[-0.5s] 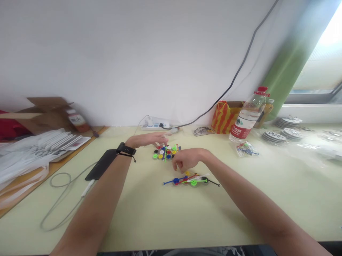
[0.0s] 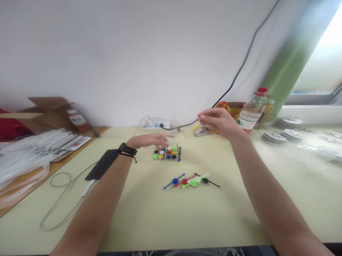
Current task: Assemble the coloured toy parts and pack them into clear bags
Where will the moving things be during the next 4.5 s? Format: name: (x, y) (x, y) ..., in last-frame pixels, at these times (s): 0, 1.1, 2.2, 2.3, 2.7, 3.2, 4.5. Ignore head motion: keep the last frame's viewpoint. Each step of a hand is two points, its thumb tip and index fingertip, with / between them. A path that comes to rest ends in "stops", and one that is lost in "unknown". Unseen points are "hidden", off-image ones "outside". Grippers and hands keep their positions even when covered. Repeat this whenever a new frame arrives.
yellow toy spinner arrow: (196, 128) (163, 146) (161, 147) (162, 146) (165, 145) hidden hidden
blue toy spinner arrow: (175, 181) (171, 184) (169, 152) (178, 131) (185, 130) (174, 140) hidden
right hand: (201, 120)/(198, 119) (174, 191)/(165, 186) (174, 145)/(171, 146) (186, 125)/(182, 123) (190, 124)/(191, 123) (188, 123)/(189, 127) unknown

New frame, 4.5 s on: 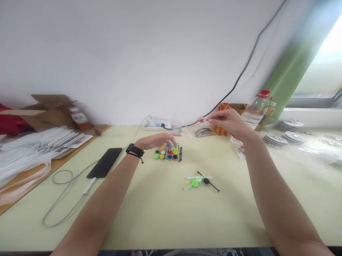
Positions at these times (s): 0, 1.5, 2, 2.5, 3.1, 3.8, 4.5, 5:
clear plastic bag: (175, 139) (177, 139) (179, 139) (179, 141) (180, 140) (179, 143) stops
green toy spinner arrow: (194, 183) (194, 161) (212, 105) (189, 119) (198, 115) (197, 136) (182, 143) (178, 149)
white toy spinner arrow: (199, 179) (203, 163) (210, 113) (188, 125) (199, 122) (201, 135) (185, 138) hidden
black toy spinner arrow: (206, 181) (210, 169) (204, 121) (184, 134) (175, 141) hidden hidden hidden
left hand: (173, 137)/(182, 136) (173, 134)/(182, 133) (174, 135)/(183, 135) (178, 134)/(187, 136) (177, 135)/(187, 136) (180, 139)/(187, 139) (182, 136)/(185, 145) (177, 130)/(189, 138)

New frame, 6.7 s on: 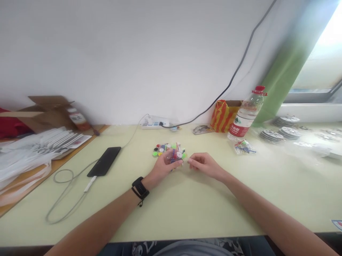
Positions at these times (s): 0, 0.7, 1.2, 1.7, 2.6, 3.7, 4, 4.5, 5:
clear plastic bag: (177, 156) (184, 161) (175, 158) (180, 161) (189, 159) (177, 158) (179, 161) (183, 177) (182, 173)
blue toy spinner arrow: hidden hidden hidden hidden (184, 161) hidden hidden (176, 182) (174, 178)
red toy spinner arrow: hidden (180, 160) hidden hidden (187, 160) hidden hidden (181, 174) (179, 173)
green toy spinner arrow: (184, 156) (183, 155) (182, 155) (187, 161) (196, 160) (184, 156) (188, 156) (192, 171) (191, 168)
white toy spinner arrow: hidden hidden (177, 154) (182, 160) hidden hidden hidden (188, 176) (185, 174)
left hand: (183, 162)/(181, 157) (184, 165)/(183, 158) (181, 159)/(178, 157) (181, 157)/(182, 156) (187, 170)/(185, 154) (181, 159)/(181, 158) (181, 159)/(181, 159) (186, 167)/(186, 166) (179, 158)/(179, 156)
right hand: (188, 160)/(190, 168) (191, 155)/(190, 155) (189, 159)/(192, 170) (189, 163)/(195, 171) (199, 150)/(197, 154) (191, 159)/(196, 167) (190, 160)/(188, 157) (190, 157)/(190, 161) (192, 157)/(189, 155)

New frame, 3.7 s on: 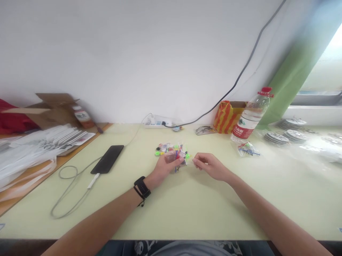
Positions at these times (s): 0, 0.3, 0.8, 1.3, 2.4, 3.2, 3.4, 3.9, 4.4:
clear plastic bag: (180, 158) (181, 162) (185, 178) (184, 174) stops
green toy spinner arrow: (187, 156) (190, 157) (195, 172) (193, 169) stops
left hand: (183, 159)/(183, 158) (183, 159)/(184, 160) (188, 168)/(189, 167) (182, 158)/(181, 156) (181, 156)/(180, 155) (180, 157)/(180, 156) stops
right hand: (194, 160)/(199, 168) (193, 160)/(190, 158) (193, 158)/(192, 162) (195, 157)/(192, 155) (195, 157)/(193, 158) stops

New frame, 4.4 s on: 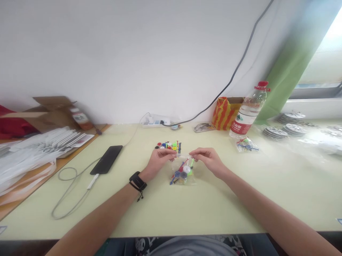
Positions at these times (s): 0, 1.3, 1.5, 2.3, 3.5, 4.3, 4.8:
clear plastic bag: (183, 171) (182, 170) (184, 178) (188, 166) (253, 161) stops
white toy spinner arrow: (186, 169) (187, 168) (190, 175) hidden hidden hidden hidden
left hand: (176, 155)/(177, 154) (181, 159)/(182, 159) (185, 163)/(185, 166) (177, 153)/(177, 156) (186, 173)/(185, 174) (192, 181)/(189, 181) (191, 179)/(190, 177)
right hand: (193, 156)/(190, 156) (191, 157)/(187, 153) (185, 162)/(184, 165) (196, 156)/(212, 162) (238, 170)/(239, 172) (190, 160)/(185, 148) (192, 161)/(186, 150)

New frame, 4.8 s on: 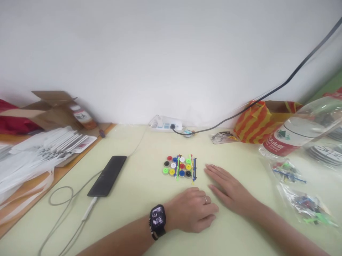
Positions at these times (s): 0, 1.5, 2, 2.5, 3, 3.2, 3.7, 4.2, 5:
black toy disc: (188, 174) (188, 174) (188, 174) (188, 176) (192, 181) (192, 180) (192, 174) (195, 180) (196, 187)
black toy arrow stick: (196, 169) (196, 169) (196, 169) (200, 170) (204, 180) (206, 179) (207, 176) (202, 184) (193, 190)
left hand: (213, 219)/(212, 215) (206, 200)/(206, 204) (188, 177)/(192, 171) (189, 180)/(191, 177) (195, 185)/(197, 178) (198, 187)/(198, 179) (197, 184)/(195, 172) (200, 190)/(200, 178) (202, 194)/(198, 187)
right hand: (212, 188)/(205, 170) (209, 175)/(203, 167) (206, 179)/(196, 167) (206, 179)/(199, 171) (209, 176)/(205, 179) (213, 175)/(209, 178) (217, 182)/(212, 180) (207, 188)/(204, 184) (206, 189)/(204, 184)

